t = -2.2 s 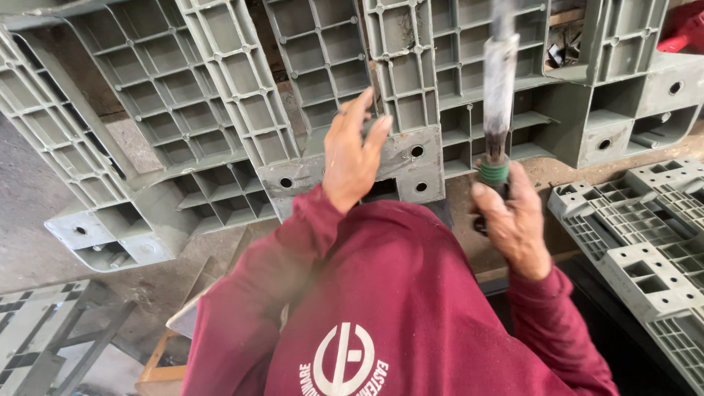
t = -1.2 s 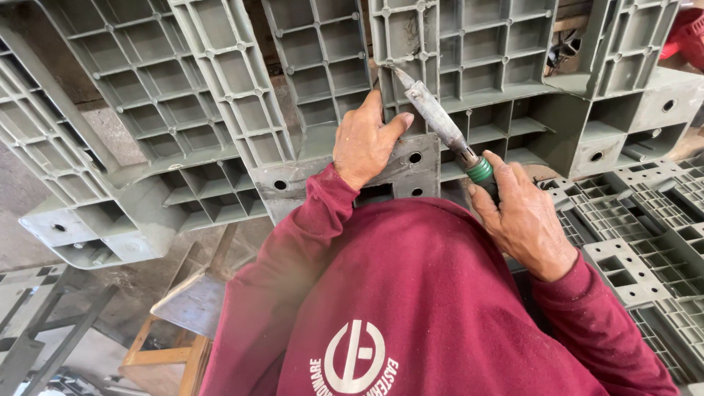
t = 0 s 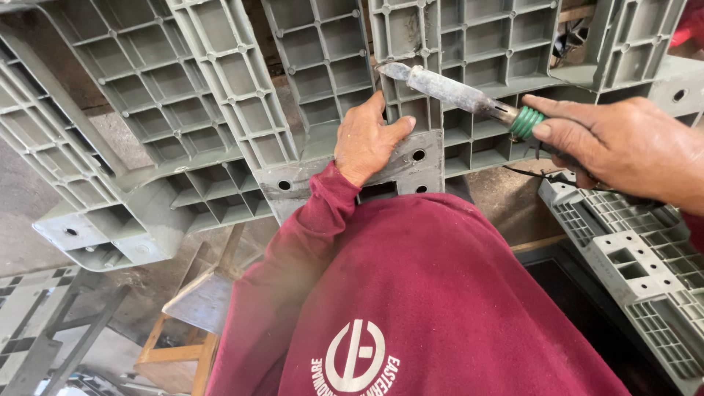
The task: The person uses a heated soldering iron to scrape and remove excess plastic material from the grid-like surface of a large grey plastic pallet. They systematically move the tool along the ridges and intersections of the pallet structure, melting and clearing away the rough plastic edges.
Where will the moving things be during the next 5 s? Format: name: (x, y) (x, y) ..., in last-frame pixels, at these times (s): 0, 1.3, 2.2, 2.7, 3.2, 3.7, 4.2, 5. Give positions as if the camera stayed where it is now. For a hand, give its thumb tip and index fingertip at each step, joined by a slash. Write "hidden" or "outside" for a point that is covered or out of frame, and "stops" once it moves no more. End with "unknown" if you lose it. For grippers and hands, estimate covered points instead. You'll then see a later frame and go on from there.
soldering iron with green and black handle: (516, 119) (424, 189) (388, 189) (396, 190) (447, 174) (444, 182) (470, 156) (467, 164)
left hand: (411, 121)/(383, 122) (343, 85)/(364, 92) (332, 93)/(359, 85) (336, 93)/(363, 85) (343, 95)/(363, 83) (342, 95)/(360, 82) stops
right hand: (544, 128)/(539, 101) (427, 239)/(431, 185) (382, 232)/(383, 187) (394, 237)/(393, 186) (453, 218)/(461, 155) (448, 229)/(462, 169) (485, 207)/(493, 144) (477, 213)/(492, 154)

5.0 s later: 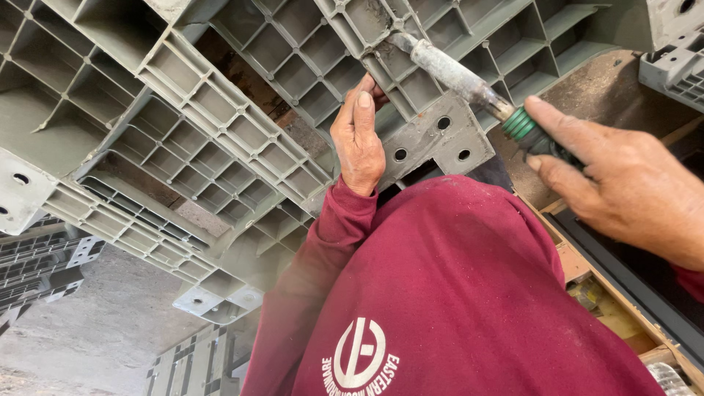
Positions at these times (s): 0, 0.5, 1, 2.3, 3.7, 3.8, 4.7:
soldering iron with green and black handle: (510, 118) (499, 125) (504, 122) (530, 106) (530, 70) (537, 68) (543, 78)
left hand: (364, 97)/(372, 72) (363, 95)/(371, 72) (366, 94)/(375, 71) (386, 96)/(394, 79) (427, 97)/(402, 109) stops
right hand: (538, 165)/(536, 98) (523, 170)/(520, 113) (527, 166)/(522, 102) (565, 146)/(548, 84) (577, 96)/(541, 41) (585, 94)/(550, 47) (613, 73)/(555, 76)

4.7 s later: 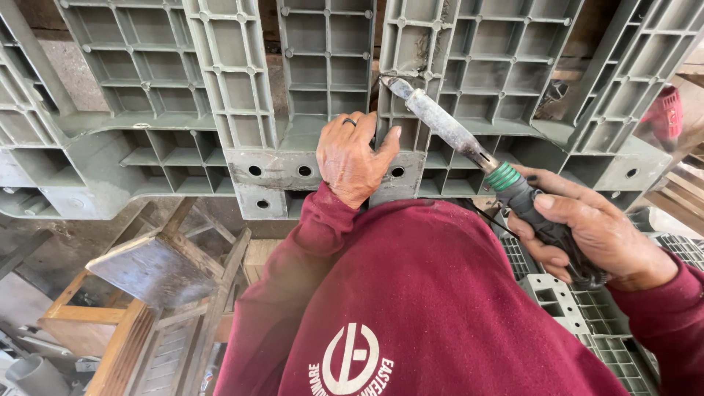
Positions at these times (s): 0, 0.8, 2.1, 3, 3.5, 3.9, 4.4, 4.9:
soldering iron with green and black handle: (495, 171) (480, 197) (376, 200) (389, 161) (410, 162) (420, 159) (397, 149) (402, 136)
left hand: (397, 131)/(376, 122) (392, 134)/(371, 122) (363, 250)/(368, 241) (379, 210)/(354, 167) (392, 219)/(376, 162) (399, 212)/(375, 162) (371, 202)/(355, 141) (378, 195)/(365, 129)
right hand: (543, 198)/(502, 175) (518, 233)/(490, 198) (376, 263)/(383, 210) (445, 131)/(470, 98) (442, 136)/(466, 101) (440, 137)/(464, 102) stops

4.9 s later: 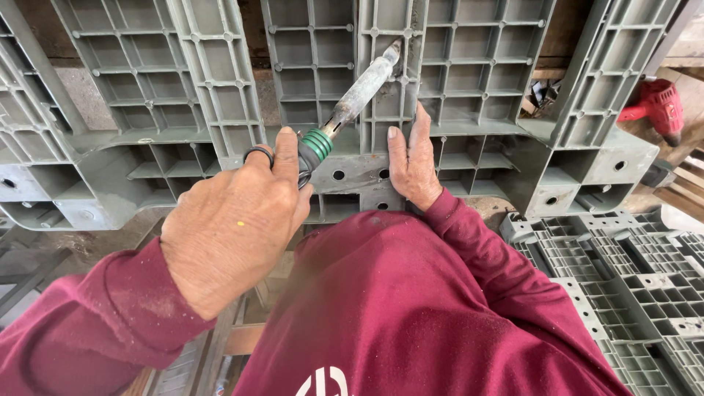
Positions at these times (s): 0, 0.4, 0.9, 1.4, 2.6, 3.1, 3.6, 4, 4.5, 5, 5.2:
soldering iron with green and black handle: (322, 136) (322, 148) (323, 158) (310, 134) (281, 86) (257, 91) (253, 109) (263, 126) (265, 94) (268, 86) (268, 83)
left hand: (303, 198)/(284, 133) (309, 207)/(285, 147) (306, 212)/(287, 153) (273, 186)/(261, 127) (207, 89)/(154, 86) (165, 92)/(206, 52) (201, 168)/(190, 94) (219, 180)/(208, 110) (174, 114)/(195, 58) (164, 74)/(164, 51) (160, 66)/(158, 54)
right hand: (395, 131)/(412, 96) (393, 131)/(411, 96) (392, 129)/(412, 95) (392, 130)/(411, 95) (380, 137)/(395, 103) stops

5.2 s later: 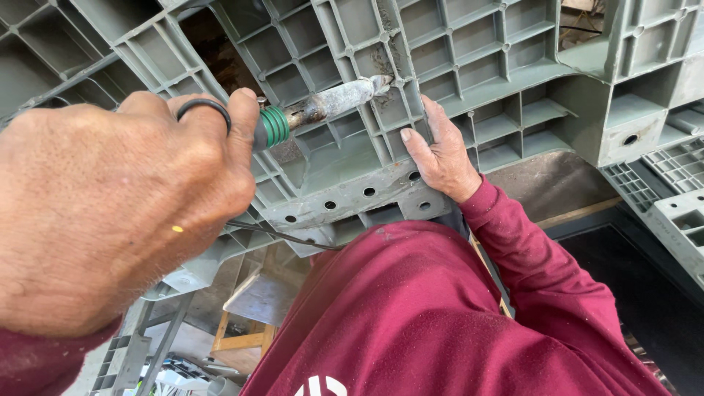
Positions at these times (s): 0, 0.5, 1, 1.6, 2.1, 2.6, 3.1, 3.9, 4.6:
soldering iron with green and black handle: (287, 121) (286, 124) (312, 150) (343, 168) (373, 123) (372, 127) (324, 157) (514, 103) (454, 133)
left hand: (185, 137)/(181, 126) (215, 138)/(186, 124) (276, 211)/(251, 147) (331, 229)/(291, 175) (311, 160)/(287, 170) (327, 172)/(302, 160) (309, 226)/(277, 181) (494, 196)/(465, 143) (351, 89)/(338, 91)
right hand: (406, 133)/(415, 93) (408, 132)/(418, 90) (417, 127)/(426, 86) (419, 125)/(429, 82) (422, 125)/(428, 83) (426, 129)/(433, 85) (458, 141)/(451, 109) (492, 144)/(482, 119) (460, 175)/(476, 122)

